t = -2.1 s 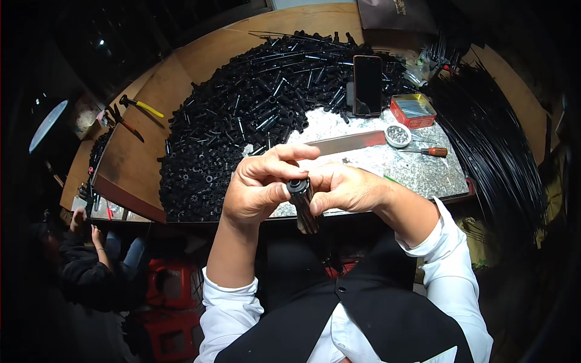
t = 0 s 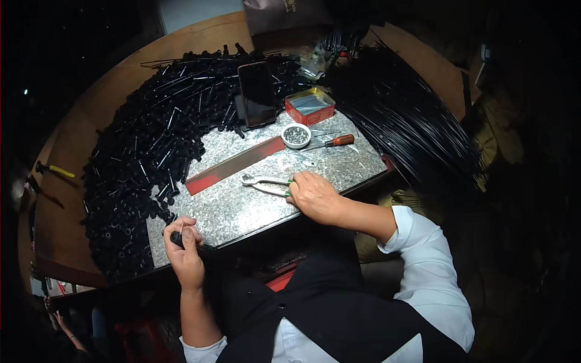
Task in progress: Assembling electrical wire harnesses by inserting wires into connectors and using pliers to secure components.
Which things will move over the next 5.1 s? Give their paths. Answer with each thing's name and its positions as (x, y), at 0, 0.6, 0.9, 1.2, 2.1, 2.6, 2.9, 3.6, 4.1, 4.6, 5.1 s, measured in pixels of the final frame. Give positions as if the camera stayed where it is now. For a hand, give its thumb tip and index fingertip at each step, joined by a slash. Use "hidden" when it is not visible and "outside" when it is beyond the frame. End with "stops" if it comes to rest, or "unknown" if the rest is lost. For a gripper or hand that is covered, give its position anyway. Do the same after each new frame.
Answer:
black umbrella rib assembly with round hub: (178, 239) (205, 241) (204, 249) (208, 248) (223, 265) (220, 263) (227, 260) (228, 259) (221, 257) stops
green-handled pincers: (275, 185) (251, 207) (243, 204) (247, 216) (281, 266) (278, 266) (277, 251) (272, 249) (293, 150) (282, 130) (279, 118)
left hand: (185, 226)/(185, 226) (219, 233)/(207, 234) (240, 249)/(201, 232) (238, 239)/(213, 231) (251, 288)/(243, 254) (251, 282)/(238, 256) (262, 279)/(244, 253) (266, 269)/(242, 246) (251, 263)/(230, 234) (254, 271)/(228, 236) (262, 262)/(229, 232)
right hand: (289, 201)/(298, 191) (282, 203)/(278, 190) (269, 189)/(260, 178) (271, 196)/(267, 189) (307, 276)/(303, 262) (299, 265)/(302, 269) (313, 259)/(288, 240) (291, 257)/(290, 248) (302, 162)/(303, 161) (302, 135)/(301, 126) (291, 135)/(292, 132)

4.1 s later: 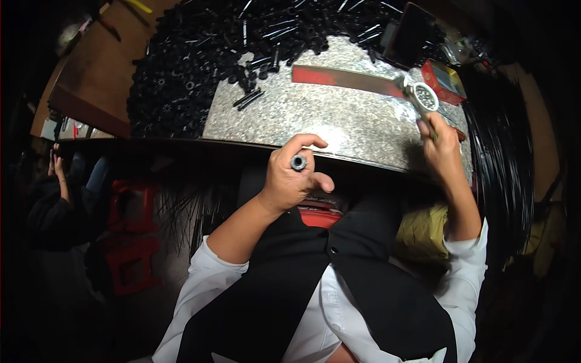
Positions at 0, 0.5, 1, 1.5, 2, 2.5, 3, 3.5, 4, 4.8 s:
black umbrella rib assembly with round hub: (299, 163) (298, 172) (301, 169) (309, 173) (292, 172) (280, 166) (296, 159) (312, 153) (274, 167) (293, 169)
green-handled pincers: (420, 109) (407, 83) (419, 71) (355, 167) (319, 154) (296, 148) (274, 126) (290, 183) (353, 183) (351, 181)
left hand: (334, 189)/(321, 144) (335, 200)/(320, 146) (343, 195)/(324, 142) (350, 203)/(325, 139) (316, 175)/(303, 134) (303, 174)/(289, 126) (297, 164)/(292, 123) (329, 195)/(318, 139) (315, 202)/(303, 136) (339, 197)/(318, 147)
right hand: (423, 125)/(424, 125) (424, 100)/(426, 93) (423, 94)/(425, 92) (325, 184)/(320, 171) (318, 174)/(318, 163) (307, 179)/(309, 169) (302, 178)/(308, 170) (316, 191)/(314, 173) (376, 201)/(356, 161) (362, 188)/(355, 152)

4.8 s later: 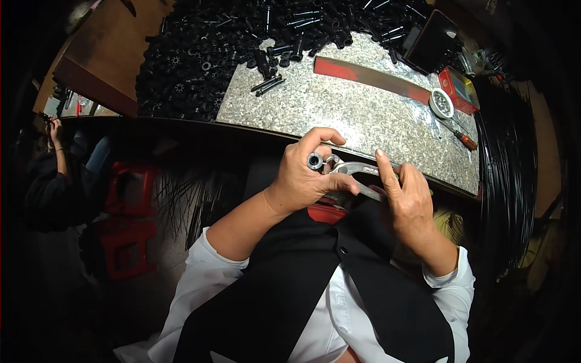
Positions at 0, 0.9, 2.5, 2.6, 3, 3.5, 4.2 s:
green-handled pincers: (365, 179) (374, 181) (429, 149) stops
right hand: (378, 187)/(378, 150) (395, 188)/(380, 154) (478, 164)/(488, 163) (481, 172)/(492, 174) (484, 179)/(486, 177) (504, 171)/(508, 177) (483, 178)/(490, 172)

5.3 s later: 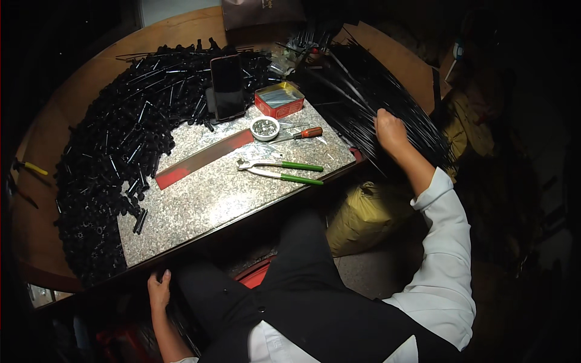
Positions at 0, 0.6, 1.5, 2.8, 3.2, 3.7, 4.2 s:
bundle of thin black hinged ribs: (374, 113) (386, 89) (396, 49) (153, 160) (117, 174) (134, 178) (180, 134)
left hand: (168, 271)/(165, 273) (173, 271)/(168, 272) (189, 254)/(175, 225) (126, 151)/(119, 143) (117, 165)/(119, 150) (132, 157)/(132, 146) (186, 122)/(192, 107)
right hand: (377, 118)/(381, 120) (382, 93)/(388, 95) (402, 57)/(408, 56) (182, 179)/(177, 144) (223, 205)/(225, 183) (359, 124)/(362, 121) (289, 89)/(285, 96)

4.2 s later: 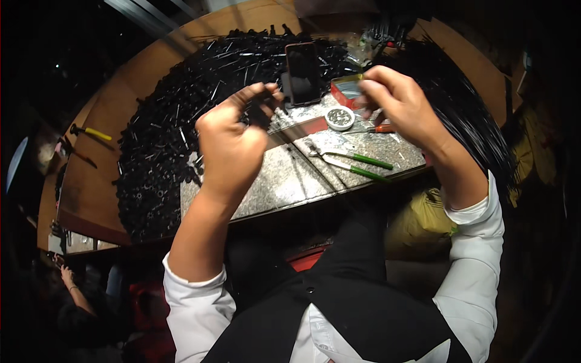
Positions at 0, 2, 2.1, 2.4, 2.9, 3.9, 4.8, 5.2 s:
bundle of thin black hinged ribs: (259, 113) (254, 101) (252, 99) (255, 148) (283, 185) (277, 182) stops
left hand: (265, 103)/(273, 89) (241, 76)/(241, 69) (238, 68)/(238, 61) (266, 143)/(269, 129) (303, 228)/(293, 183) (247, 218)/(217, 197) (219, 180)/(206, 156) (282, 229)/(274, 180)
right hand: (370, 82)/(366, 89) (303, 159)/(301, 165) (302, 160)/(301, 167) (308, 220)/(312, 226) (314, 225)/(316, 219) (327, 200)/(323, 187) (364, 296)/(353, 294) (358, 283)/(349, 277)

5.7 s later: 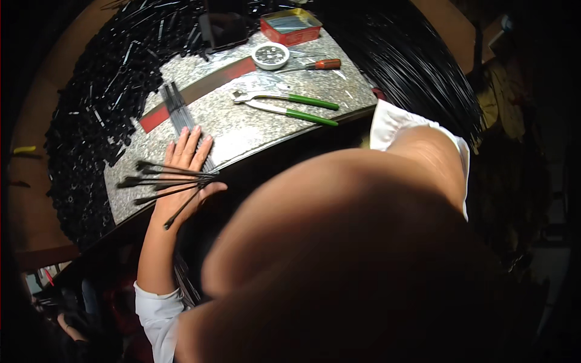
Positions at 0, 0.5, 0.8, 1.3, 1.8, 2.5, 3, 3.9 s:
bundle of thin black hinged ribs: (193, 145) (187, 141) (187, 140) (180, 138) (185, 143) (186, 142) (184, 143) hidden
left hand: (217, 182)/(206, 136) (219, 182)/(198, 140) (216, 191)/(197, 142) (216, 187)/(196, 141) (227, 184)/(197, 135) (210, 184)/(196, 134) (222, 183)/(193, 136) unknown
right hand: (284, 295)/(267, 289) (277, 31)/(285, 28) (288, 24)/(285, 23) (285, 21)/(285, 21) (207, 69)/(196, 69) (200, 74)/(192, 72) (201, 74)/(192, 73) (203, 67)/(200, 68)

